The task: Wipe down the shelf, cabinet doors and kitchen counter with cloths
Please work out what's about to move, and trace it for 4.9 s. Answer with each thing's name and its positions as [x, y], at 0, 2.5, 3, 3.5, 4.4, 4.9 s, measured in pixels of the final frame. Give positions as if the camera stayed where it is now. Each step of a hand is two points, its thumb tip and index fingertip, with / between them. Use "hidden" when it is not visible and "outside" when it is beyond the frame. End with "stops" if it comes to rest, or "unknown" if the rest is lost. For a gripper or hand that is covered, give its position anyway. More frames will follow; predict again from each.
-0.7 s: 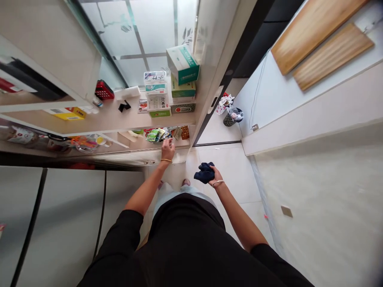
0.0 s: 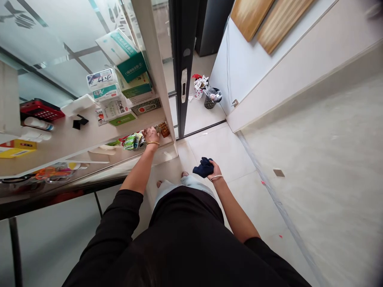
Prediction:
dark blue cloth: [203, 168] [201, 179] [189, 180] [186, 186] [180, 188] [192, 183]
stack of beige medicine packets: hidden [204, 162] [184, 160] [183, 166] [173, 168] [190, 162]
white and teal medicine packet: hidden hidden [171, 166] [164, 175] [167, 161] hidden
right hand: [208, 161]/[205, 158] [202, 162]/[201, 162] [182, 166]/[180, 163] [183, 169]/[181, 166] [171, 173]/[170, 165] [189, 166]/[188, 163]

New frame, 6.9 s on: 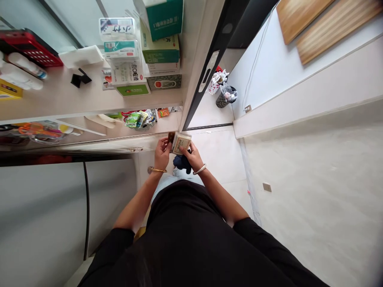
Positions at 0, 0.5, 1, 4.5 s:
dark blue cloth: [182, 163] [189, 165] [200, 173] [179, 168]
stack of beige medicine packets: [181, 143] [190, 145] [204, 154] [172, 149]
left hand: [172, 142]/[170, 139] [167, 126]/[171, 120] unknown
right hand: [180, 146]/[180, 140] [190, 148]/[189, 145] [204, 157]/[202, 154] [175, 154]/[175, 146]

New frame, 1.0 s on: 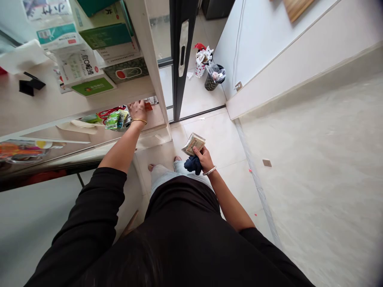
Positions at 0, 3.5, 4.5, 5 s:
dark blue cloth: [193, 164] [168, 164] [132, 245] outside
stack of beige medicine packets: [194, 144] [157, 145] [106, 247] outside
right hand: [193, 147]/[193, 144] [160, 150]/[160, 141] [111, 250]/[104, 225] outside

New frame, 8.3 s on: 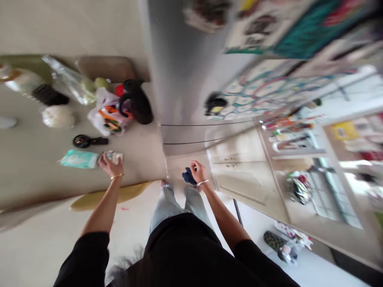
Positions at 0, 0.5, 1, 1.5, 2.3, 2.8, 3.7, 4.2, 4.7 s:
dark blue cloth: [189, 176] [268, 206] [304, 234] [297, 240] [273, 214] [211, 186] [208, 178] [222, 182] [262, 206]
glass dish of colourful sachets: [298, 187] [298, 187] [298, 187] [303, 188] [242, 176] [159, 167] [138, 154] [151, 157] [168, 160]
left hand: [121, 158]/[108, 153] [266, 205]/[266, 201] [296, 195]/[294, 192] [295, 190]/[292, 185] [233, 183]/[226, 175] [163, 174]/[157, 173] [144, 161]/[142, 159] unknown
right hand: [191, 165]/[189, 164] [289, 199]/[279, 196] [323, 235]/[303, 231] [317, 243]/[301, 242] [277, 204]/[270, 205] [215, 176]/[214, 177] [213, 167]/[205, 166] [227, 173]/[221, 173] [270, 201]/[267, 201]

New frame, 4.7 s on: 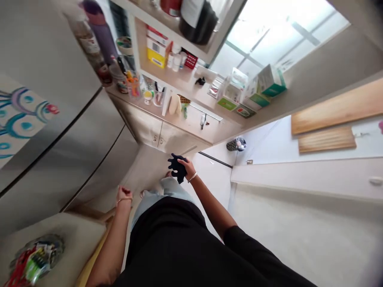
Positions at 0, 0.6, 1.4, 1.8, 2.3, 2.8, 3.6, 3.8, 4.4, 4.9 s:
dark blue cloth: [178, 167] [210, 168] [215, 167] [212, 168] [211, 167] [207, 168] [207, 166] [201, 162] [207, 154] [202, 146]
black pen and small tube bunch: [203, 121] [203, 121] [198, 118] [196, 117] [195, 116] [195, 117] [193, 93] [192, 86] [194, 137] [195, 142]
left hand: [122, 179]/[124, 185] [205, 126]/[203, 120] [198, 120]/[195, 118] [192, 115]/[191, 114] [197, 120]/[194, 114] [196, 120]/[194, 119] [190, 94]/[191, 93] [189, 88]/[190, 86] [198, 136]/[200, 137] [200, 158]/[202, 153]
right hand: [177, 160]/[180, 159] [214, 163]/[215, 164] [219, 162]/[219, 163] [215, 162]/[215, 163] [213, 162]/[214, 163] [211, 162]/[212, 164] [208, 158]/[208, 160] [204, 156]/[204, 158] [213, 149]/[207, 147] [198, 147]/[199, 147]

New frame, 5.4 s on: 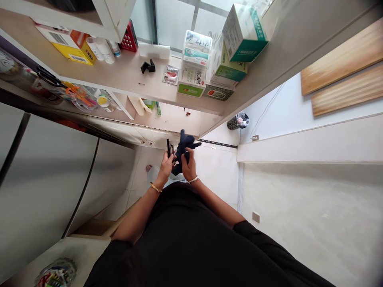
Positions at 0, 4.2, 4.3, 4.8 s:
dark blue cloth: [184, 148] [180, 116] [176, 117] [180, 131]
black pen and small tube bunch: [170, 149] [160, 108] [153, 115] [136, 167]
left hand: [174, 152]/[174, 153] [159, 116]/[154, 113] [153, 122]/[148, 118] [140, 167]/[141, 169]
right hand: [181, 155]/[182, 150] [175, 108]/[170, 108] [173, 112]/[167, 113] [186, 127]/[180, 119]

